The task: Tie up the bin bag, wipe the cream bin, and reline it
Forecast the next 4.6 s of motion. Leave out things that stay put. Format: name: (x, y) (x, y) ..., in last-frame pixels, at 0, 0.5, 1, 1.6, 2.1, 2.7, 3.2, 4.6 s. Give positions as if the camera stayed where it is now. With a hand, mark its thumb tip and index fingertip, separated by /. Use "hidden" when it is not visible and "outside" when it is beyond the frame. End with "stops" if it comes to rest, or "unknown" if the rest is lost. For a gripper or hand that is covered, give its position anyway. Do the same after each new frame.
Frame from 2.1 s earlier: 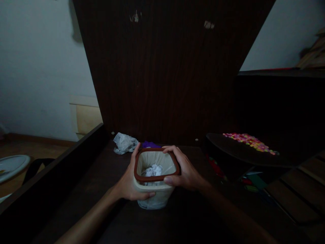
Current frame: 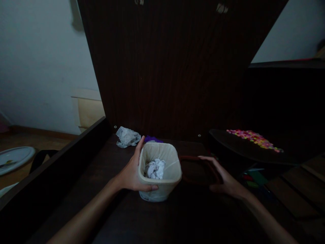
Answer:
brown bin rim ring: (199, 171) (195, 177) (195, 177) (195, 177) (195, 177) (195, 177) hidden hidden
white bin bag with paper waste: (159, 169) (159, 169) (159, 169) (159, 172) (160, 171) (162, 169) (159, 166) (168, 153)
left hand: (157, 189)/(142, 136) (152, 201)/(143, 137) (133, 202)/(137, 150) (139, 183)/(147, 172) (142, 181)/(148, 176) (133, 174)/(133, 157) (126, 170)/(118, 155) (135, 151)/(135, 126)
right hand: (207, 187)/(200, 158) (204, 201)/(193, 164) (198, 204)/(188, 166) (174, 183)/(167, 169) (177, 174)/(168, 172) (184, 169)/(175, 165) (191, 180)/(177, 163) (210, 158)/(199, 144)

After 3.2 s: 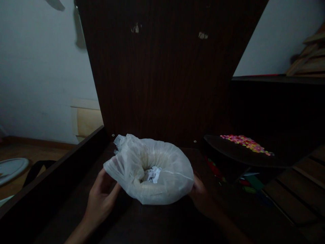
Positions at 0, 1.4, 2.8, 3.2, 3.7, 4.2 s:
white bin bag with paper waste: (152, 171) (158, 161) (154, 160) (153, 154) (157, 143) (160, 137)
left hand: (123, 178)/(116, 163) (131, 158)/(132, 135) (131, 144)/(131, 164) (136, 137)/(146, 140) (147, 103)/(146, 107) (175, 94)/(172, 102)
right hand: (185, 186)/(173, 169) (201, 163)/(192, 150) (175, 152)/(178, 161) (171, 148)/(165, 147) (175, 122)/(173, 120) (163, 117)/(166, 108)

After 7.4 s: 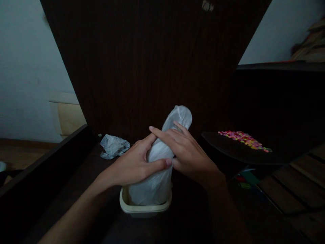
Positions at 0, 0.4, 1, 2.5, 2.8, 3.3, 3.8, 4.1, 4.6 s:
white bin bag with paper waste: (158, 163) (156, 169) (155, 169) (154, 175) (151, 182) (153, 180) (160, 184) (152, 195) (161, 195)
left hand: (173, 159)/(169, 141) (167, 161)/(170, 146) (161, 160)/(160, 158) (169, 170)/(164, 170) (161, 161)/(165, 167) (161, 168)/(169, 155) (153, 155)/(143, 152) (160, 157)/(144, 165) (164, 197)/(161, 166)
right hand: (172, 150)/(151, 131) (182, 142)/(168, 136) (193, 145)/(172, 129) (189, 151)/(175, 147) (170, 169)/(152, 144) (176, 157)/(158, 142) (155, 147)/(147, 136) (148, 155)/(146, 140) (157, 155)/(158, 145)

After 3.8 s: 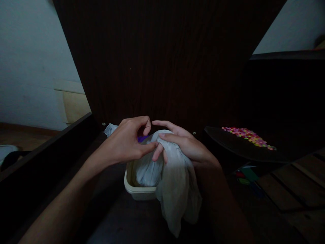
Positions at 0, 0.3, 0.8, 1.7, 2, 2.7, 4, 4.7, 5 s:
white bin bag with paper waste: (160, 169) (153, 178) (161, 179) (151, 165) (148, 165) (148, 161) stops
left hand: (155, 142)/(145, 139) (163, 143)/(147, 150) (164, 181)/(162, 153) (126, 159)/(134, 156) (125, 152)/(134, 155) (151, 153)/(130, 157) (138, 147)/(141, 158) (145, 147)/(140, 149) (139, 136)/(137, 129)
right hand: (158, 134)/(150, 124) (150, 141)/(149, 127) (160, 142)/(161, 133) (174, 153)/(169, 137) (156, 152)/(163, 142) (157, 143)/(160, 134) (156, 149)/(159, 138) (154, 157)/(158, 146) (153, 156)/(150, 155)

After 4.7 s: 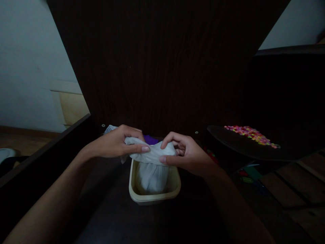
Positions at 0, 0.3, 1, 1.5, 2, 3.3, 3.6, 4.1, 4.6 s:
left hand: (149, 150)/(143, 153) (142, 139)/(140, 131) (156, 130)/(141, 146) (160, 142)/(160, 137) (159, 148)/(161, 149) (153, 153)/(153, 155) (153, 154)/(152, 156) (152, 152)/(161, 143) (155, 154)/(165, 147)
right hand: (159, 162)/(162, 149) (158, 160)/(155, 159) (156, 168)/(152, 167) (160, 171)/(154, 161) (165, 163)/(154, 151) (161, 157)/(162, 133) (163, 157)/(165, 141) (161, 155)/(164, 129) (163, 160)/(164, 127)

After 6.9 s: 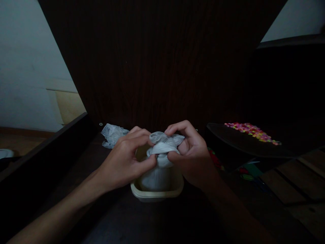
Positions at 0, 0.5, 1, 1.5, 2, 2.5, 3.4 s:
left hand: (155, 151)/(157, 153) (158, 154)/(154, 155) (154, 150)/(152, 154) (150, 148)/(153, 147) (151, 148)/(155, 141) (152, 149)/(154, 148) (149, 153)/(154, 149)
right hand: (169, 154)/(169, 137) (168, 155)/(159, 140) (165, 156)/(155, 137) (166, 158)/(161, 136) (163, 153)/(166, 133) (167, 148)/(161, 137) (161, 154)/(147, 143)

